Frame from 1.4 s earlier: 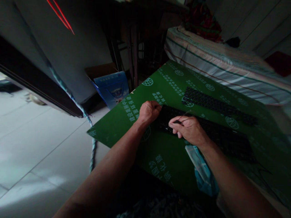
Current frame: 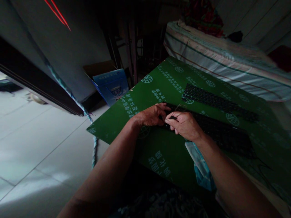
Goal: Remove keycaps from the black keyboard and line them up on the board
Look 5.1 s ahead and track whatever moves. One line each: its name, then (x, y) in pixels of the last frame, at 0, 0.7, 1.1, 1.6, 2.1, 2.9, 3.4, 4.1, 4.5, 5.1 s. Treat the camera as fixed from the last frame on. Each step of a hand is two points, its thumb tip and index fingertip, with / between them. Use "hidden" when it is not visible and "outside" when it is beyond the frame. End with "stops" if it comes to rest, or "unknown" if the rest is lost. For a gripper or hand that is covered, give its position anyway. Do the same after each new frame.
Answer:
wire keycap puller with dark handle: (173, 117) (173, 119) (173, 121) (169, 121) (168, 121) (168, 120) (174, 117) (175, 118) (184, 116) (179, 120)
left hand: (163, 124)/(169, 125) (164, 123)/(168, 121) (162, 129)/(169, 124) (163, 127)/(171, 123) (163, 126)/(169, 123) (162, 126)/(169, 122) (165, 123)/(169, 121) (171, 116)/(170, 117) (168, 114)/(169, 108) (171, 113)/(169, 111)
right hand: (166, 120)/(165, 123) (163, 119)/(166, 125) (164, 120)/(165, 125) (163, 120)/(163, 123) (162, 119)/(162, 123) (166, 119)/(163, 116) (167, 114)/(165, 115) (168, 115)/(165, 117) (178, 111)/(174, 106) (174, 116)/(171, 110)

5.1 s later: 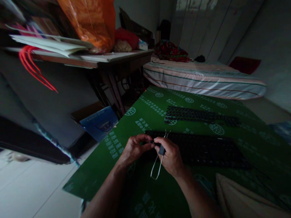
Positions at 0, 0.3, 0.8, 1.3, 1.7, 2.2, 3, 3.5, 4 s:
wire keycap puller with dark handle: (162, 150) (161, 148) (179, 122) (177, 121) (177, 122) (177, 121) (189, 120) (194, 138) (175, 150)
small black keycap: (153, 142) (154, 143) (174, 122) (172, 122) (172, 122) (172, 122) (173, 122) hidden hidden
left hand: (154, 145)/(153, 143) (155, 146)/(154, 143) (153, 144)/(154, 141) (153, 145)/(154, 142) (154, 145)/(154, 142) (154, 144)/(154, 142) (153, 144)/(154, 142) (150, 140)/(151, 139) (155, 149)/(156, 146)
right hand: (158, 146)/(152, 142) (159, 146)/(153, 142) (176, 125)/(174, 121) (174, 125)/(172, 121) (174, 125)/(171, 120) (174, 124)/(171, 119) (182, 117)/(181, 113) (182, 138)/(184, 140) (162, 151)/(164, 154)

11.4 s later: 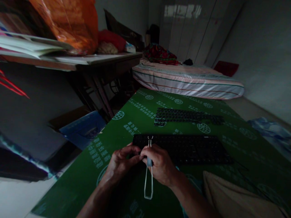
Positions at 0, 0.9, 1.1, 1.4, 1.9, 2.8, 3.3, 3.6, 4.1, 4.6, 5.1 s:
wire keycap puller with dark handle: (150, 162) (172, 125) (171, 125) (171, 124) (170, 124) (171, 123) (186, 131) (188, 145) (176, 150) (173, 146) (172, 152)
small black keycap: (140, 154) (167, 124) (166, 124) (167, 124) (166, 124) (167, 124) hidden hidden hidden hidden hidden
left hand: (143, 156)/(142, 156) (142, 156)/(142, 156) (142, 156)/(142, 156) (143, 156)/(143, 157) (143, 157)/(143, 157) (143, 156)/(143, 156) (146, 159)/(147, 156) (154, 165)/(155, 162) (155, 166)/(155, 163) (156, 167)/(156, 164) (163, 168)/(163, 162)
right hand: (145, 160)/(140, 160) (169, 128)/(167, 124) (168, 127)/(166, 124) (168, 126)/(166, 124) (168, 126)/(165, 123) (168, 126)/(167, 123) (178, 128)/(176, 125) (176, 143)/(177, 150) (166, 151)/(168, 154) (164, 150)/(165, 152) (160, 149)/(166, 158)

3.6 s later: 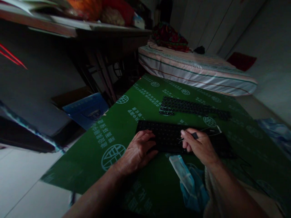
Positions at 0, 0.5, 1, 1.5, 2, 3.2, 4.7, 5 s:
wire keycap puller with dark handle: (194, 136) (181, 139) (177, 134) (176, 140) (174, 141) (179, 140) (187, 137) (204, 135)
long black spacebar keycap: hidden hidden hidden hidden hidden hidden (169, 150) (167, 144)
left hand: (156, 151)/(158, 148) (158, 152)/(157, 149) (159, 153)/(158, 150) (165, 154)/(165, 149) (166, 153)/(167, 144) (167, 155)/(167, 148) (166, 150)/(167, 149) (163, 143)/(167, 141)
right hand: (182, 132)/(181, 139) (170, 139)/(172, 142) (167, 138)/(168, 140) (165, 136)/(169, 146) (163, 137)/(167, 145) (170, 135)/(170, 144) (181, 128)/(176, 140) (202, 124)/(189, 135)

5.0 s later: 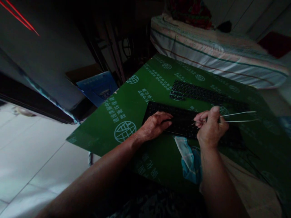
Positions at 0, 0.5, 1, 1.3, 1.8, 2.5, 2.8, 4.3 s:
wire keycap puller with dark handle: (217, 119) (214, 120) (196, 124) (178, 127) (191, 112) (197, 101) stops
long black spacebar keycap: (175, 125) (174, 113) (176, 115) (172, 118) (181, 111) (190, 102) stops
left hand: (171, 124)/(174, 122) (167, 118)/(168, 123) (167, 119)/(167, 126) (169, 120)/(165, 128) (168, 118)/(170, 118) (168, 123)/(169, 121) stops
right hand: (217, 107)/(199, 118) (211, 110)/(198, 118) (191, 118)/(185, 108) (177, 124)/(168, 116) (185, 114)/(181, 109) (194, 106)/(193, 103) (193, 104)/(192, 102) (192, 104)/(190, 101)

